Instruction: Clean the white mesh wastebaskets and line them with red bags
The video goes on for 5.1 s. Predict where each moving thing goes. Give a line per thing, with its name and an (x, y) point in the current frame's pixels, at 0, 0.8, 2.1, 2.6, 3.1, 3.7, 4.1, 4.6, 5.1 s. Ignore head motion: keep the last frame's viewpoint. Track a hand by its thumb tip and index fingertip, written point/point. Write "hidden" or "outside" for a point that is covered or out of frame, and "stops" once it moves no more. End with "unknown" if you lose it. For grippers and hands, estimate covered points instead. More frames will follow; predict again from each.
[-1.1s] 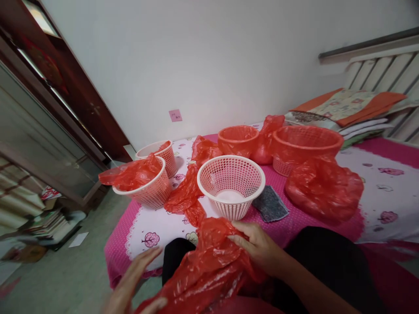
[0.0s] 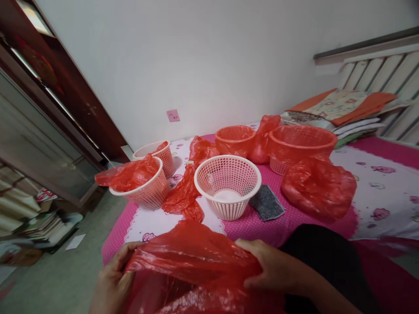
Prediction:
red plastic bag: (193, 272) (197, 272) (205, 220) (211, 216) (236, 174) (247, 178) (242, 179) (232, 181) (231, 181)
left hand: (136, 267)/(141, 250) (165, 225)/(164, 239) unknown
right hand: (244, 286)/(231, 262) (232, 237)/(220, 207) (320, 208)/(296, 186) (274, 203)/(267, 164) (316, 136)/(297, 121) (286, 153)/(275, 151) (270, 157)/(265, 158) (266, 155)/(258, 149) (275, 154)/(267, 150)

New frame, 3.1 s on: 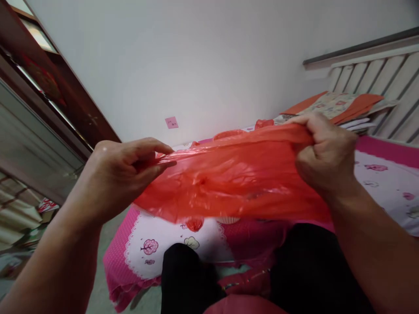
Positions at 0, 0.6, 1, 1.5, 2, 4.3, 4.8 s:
red plastic bag: (229, 179) (242, 182) (238, 182) (228, 185) (228, 185) (223, 177) (221, 180)
right hand: (297, 142)/(279, 130) (276, 157)/(266, 155) (263, 160)/(258, 162) (259, 159)/(252, 154) (268, 158)/(260, 154) (249, 162)/(250, 166) (251, 162)/(246, 166)

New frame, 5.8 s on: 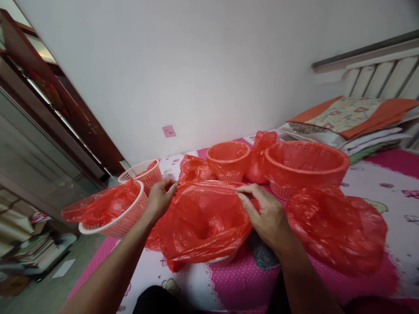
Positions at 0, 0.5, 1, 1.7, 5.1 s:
red plastic bag: (206, 224) (205, 223) (204, 224) (205, 224) (209, 212)
left hand: (178, 182)/(177, 186) (180, 186)/(177, 192) (183, 187)/(177, 191) (182, 187)/(177, 192) (169, 211)/(168, 207)
right hand: (243, 194)/(238, 193) (248, 188)/(250, 190) (247, 191)/(244, 188) (248, 192)/(243, 183) (215, 237)/(217, 247)

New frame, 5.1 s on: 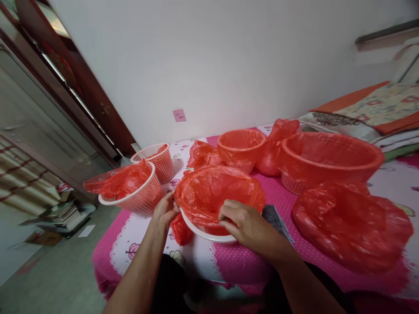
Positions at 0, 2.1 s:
left hand: (177, 192)/(177, 189) (191, 207)/(189, 199)
right hand: (223, 219)/(225, 228) (213, 240)/(207, 244)

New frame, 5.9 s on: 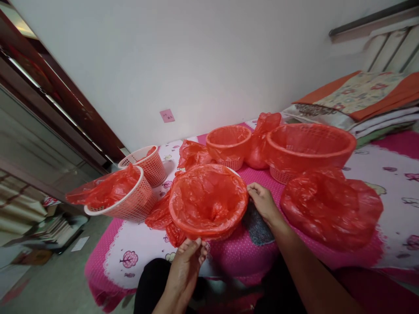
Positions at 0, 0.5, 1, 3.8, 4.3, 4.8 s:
red plastic bag: (209, 201) (209, 200) (210, 201) (210, 211) (213, 219) (213, 221)
white mesh wastebasket: (209, 206) (210, 204) (210, 205) (210, 213) (213, 221) (213, 223)
right hand: (245, 188)/(247, 192) (243, 182)/(243, 186) (241, 180)/(243, 185) unknown

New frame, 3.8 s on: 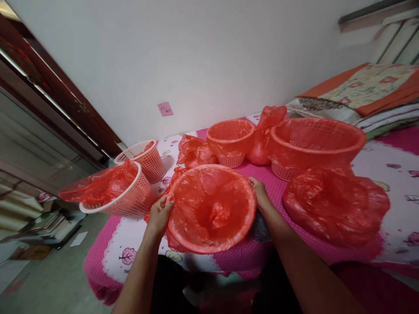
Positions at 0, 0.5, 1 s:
red plastic bag: (211, 208) (215, 218) (215, 220)
white mesh wastebasket: (212, 211) (215, 219) (215, 222)
left hand: (179, 200)/(178, 197) (185, 193)/(185, 188) (181, 196)/(183, 192)

